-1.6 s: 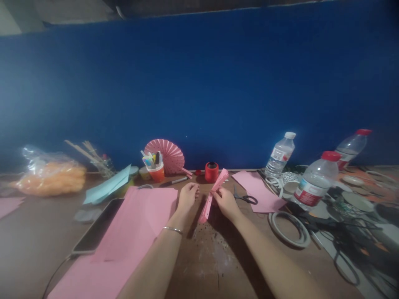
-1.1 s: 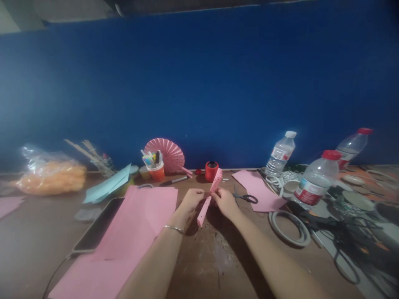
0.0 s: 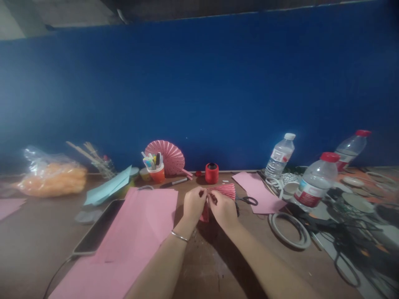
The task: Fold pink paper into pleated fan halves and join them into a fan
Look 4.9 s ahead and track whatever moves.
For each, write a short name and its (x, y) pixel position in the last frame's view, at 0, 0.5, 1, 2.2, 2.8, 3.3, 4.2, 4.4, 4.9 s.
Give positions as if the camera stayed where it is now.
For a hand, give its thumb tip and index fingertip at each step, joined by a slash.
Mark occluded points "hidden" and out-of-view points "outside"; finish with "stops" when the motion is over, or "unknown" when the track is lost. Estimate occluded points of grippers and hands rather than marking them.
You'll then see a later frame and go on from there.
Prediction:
pleated pink paper bundle: (208, 194) (224, 204) (214, 204) (198, 188) (209, 194) (214, 194) stops
left hand: (204, 192)/(206, 195) (214, 198)/(211, 202) (209, 199)/(212, 203) (199, 187)/(200, 191) (210, 193)/(210, 196) (213, 194)/(213, 198) (210, 195)/(212, 194) stops
right hand: (210, 196)/(208, 195) (220, 185)/(218, 188) (212, 191)/(211, 193) (218, 193)/(217, 195) (213, 192)/(212, 190) (216, 190)/(215, 193) stops

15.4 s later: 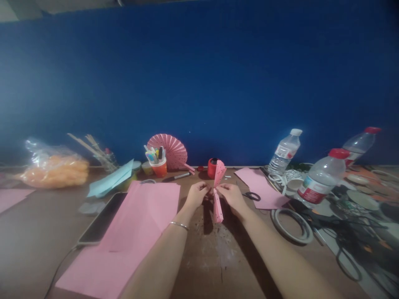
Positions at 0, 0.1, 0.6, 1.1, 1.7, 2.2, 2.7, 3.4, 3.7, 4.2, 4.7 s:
pleated pink paper bundle: (216, 189) (216, 189) (216, 189) (216, 188) (216, 188) (216, 188) (217, 188) (211, 187) (208, 186) (209, 187) (217, 215)
right hand: (218, 188)/(216, 190) (218, 188)/(216, 190) (219, 188)/(216, 189) (218, 188)/(215, 189) (218, 188)/(216, 189) (218, 188)/(216, 190) (218, 187)/(217, 190) (217, 186)/(215, 189) (217, 187)/(216, 189) (218, 187)/(218, 192) (220, 200)/(217, 200)

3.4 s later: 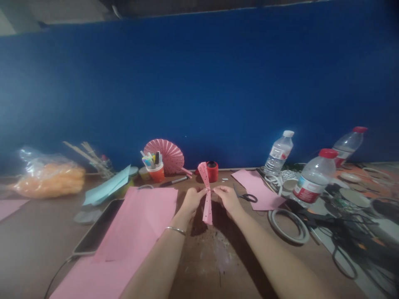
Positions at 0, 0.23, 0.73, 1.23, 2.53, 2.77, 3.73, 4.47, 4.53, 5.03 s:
pleated pink paper bundle: (208, 190) (205, 189) (207, 191) (215, 219) (193, 187) (199, 187) (213, 193) stops
right hand: (214, 189)/(213, 192) (214, 191)/(213, 193) (215, 191)/(215, 195) (217, 203)/(215, 204) (218, 195)/(222, 196) (218, 193)/(217, 193) (213, 191)/(213, 196) stops

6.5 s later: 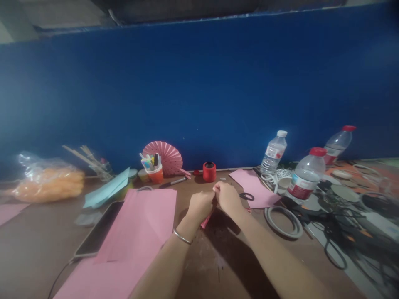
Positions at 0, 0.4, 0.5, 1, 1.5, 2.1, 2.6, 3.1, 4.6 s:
pleated pink paper bundle: (213, 208) (211, 192) (206, 187) (194, 185) (202, 190) (205, 190) stops
left hand: (211, 201)/(212, 203) (204, 195)/(206, 198) (202, 191)/(203, 194) (194, 186)/(195, 188) (205, 193)/(204, 197) (207, 192)/(207, 195) (208, 190)/(206, 195) (209, 189)/(207, 193) (207, 192)/(206, 190)
right hand: (217, 189)/(215, 192) (202, 198)/(199, 200) (198, 204)/(194, 205) (218, 197)/(212, 194) (212, 191)/(207, 186) (211, 192)/(207, 192) (213, 191)/(210, 193) (214, 190)/(211, 190) (214, 192)/(213, 197)

